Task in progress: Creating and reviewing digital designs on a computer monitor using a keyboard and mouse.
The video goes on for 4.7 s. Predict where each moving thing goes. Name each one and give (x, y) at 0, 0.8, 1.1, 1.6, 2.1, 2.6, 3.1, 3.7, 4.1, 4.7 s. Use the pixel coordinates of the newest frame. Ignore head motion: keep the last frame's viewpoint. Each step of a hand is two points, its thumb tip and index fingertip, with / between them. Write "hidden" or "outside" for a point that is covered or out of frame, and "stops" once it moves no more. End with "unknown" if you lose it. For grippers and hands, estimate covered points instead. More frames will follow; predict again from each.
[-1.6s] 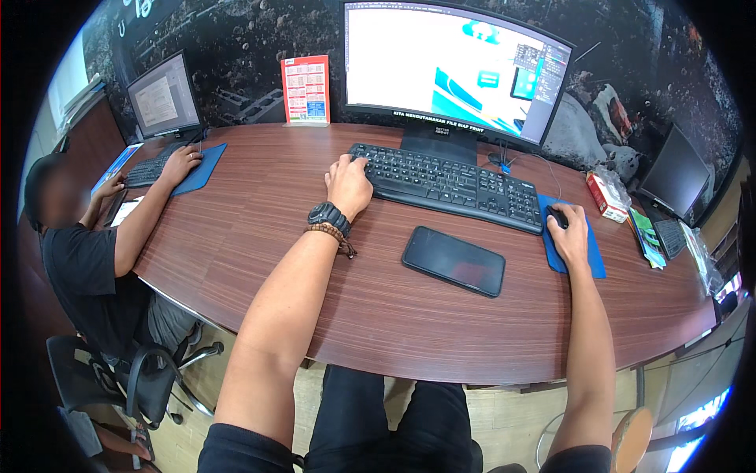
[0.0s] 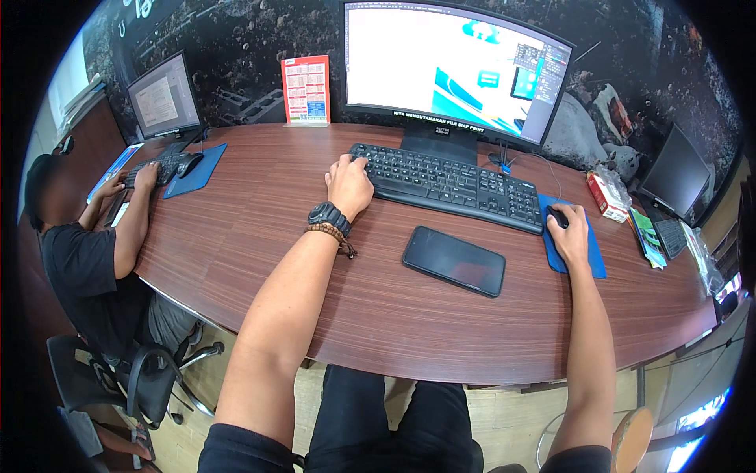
left hand: (360, 172)/(364, 160) (358, 176)/(364, 160) (358, 175)/(364, 160) (376, 175)/(376, 165) (381, 178)/(359, 170) (381, 179)/(358, 174) (380, 178)/(358, 175) (382, 177)/(380, 169) (378, 179)/(367, 163) (379, 181)/(367, 167)

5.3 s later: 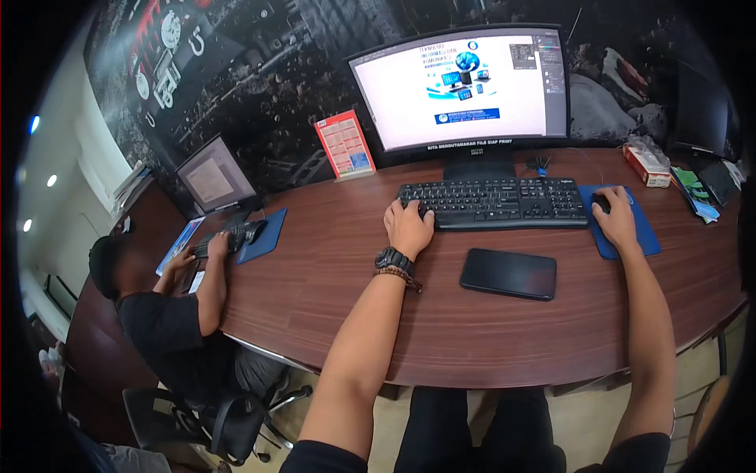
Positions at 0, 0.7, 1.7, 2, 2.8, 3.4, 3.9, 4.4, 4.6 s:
left hand: (426, 215)/(412, 205) (423, 213)/(416, 206) (452, 222)/(453, 210) (453, 219)/(445, 205) (435, 218)/(412, 199) (435, 218)/(413, 200) (434, 218)/(411, 201) (432, 218)/(410, 204) (434, 219)/(416, 207)

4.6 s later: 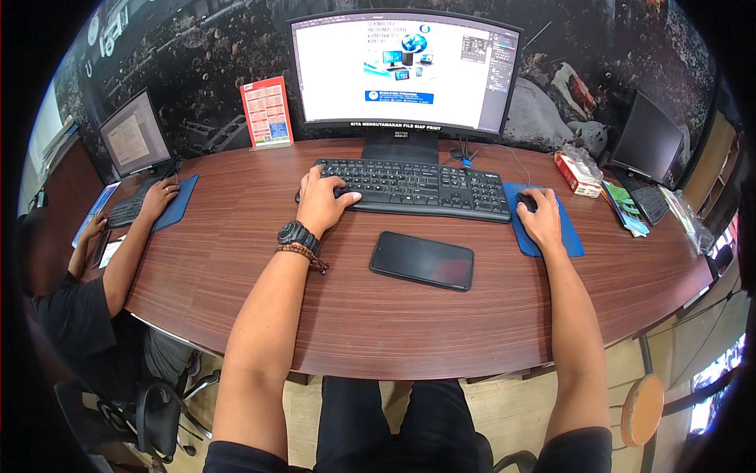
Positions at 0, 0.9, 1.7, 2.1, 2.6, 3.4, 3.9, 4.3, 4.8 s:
left hand: (357, 196)/(340, 182) (353, 187)/(348, 178) (323, 190)/(333, 185) (329, 185)/(328, 178) (336, 186)/(328, 177) (339, 186)/(328, 177) (352, 189)/(328, 174) unknown

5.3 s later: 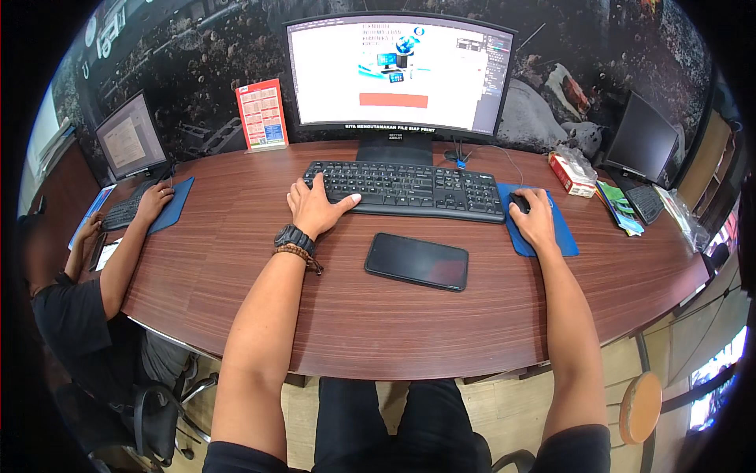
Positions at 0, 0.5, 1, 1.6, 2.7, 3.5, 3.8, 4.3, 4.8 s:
left hand: (358, 200)/(317, 175) (358, 200)/(318, 175) (362, 199)/(322, 175) (361, 200)/(321, 175) (358, 200)/(320, 175) (350, 189)/(326, 183) (347, 193)/(331, 178) (343, 194)/(318, 191) (343, 193)/(319, 191)
right hand: (514, 205)/(519, 193) (514, 205)/(520, 193) (514, 208)/(516, 195) (511, 206)/(514, 193) (509, 207)/(502, 204) (513, 206)/(515, 192) stops

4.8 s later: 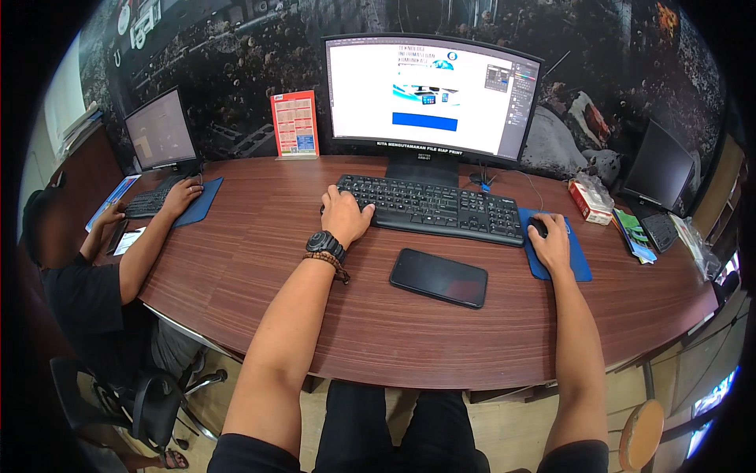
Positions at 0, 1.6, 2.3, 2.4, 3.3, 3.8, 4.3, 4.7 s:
left hand: (371, 208)/(348, 204) (372, 208)/(347, 204) (372, 208)/(347, 204) (372, 208)/(347, 205) (386, 213)/(373, 197) unknown

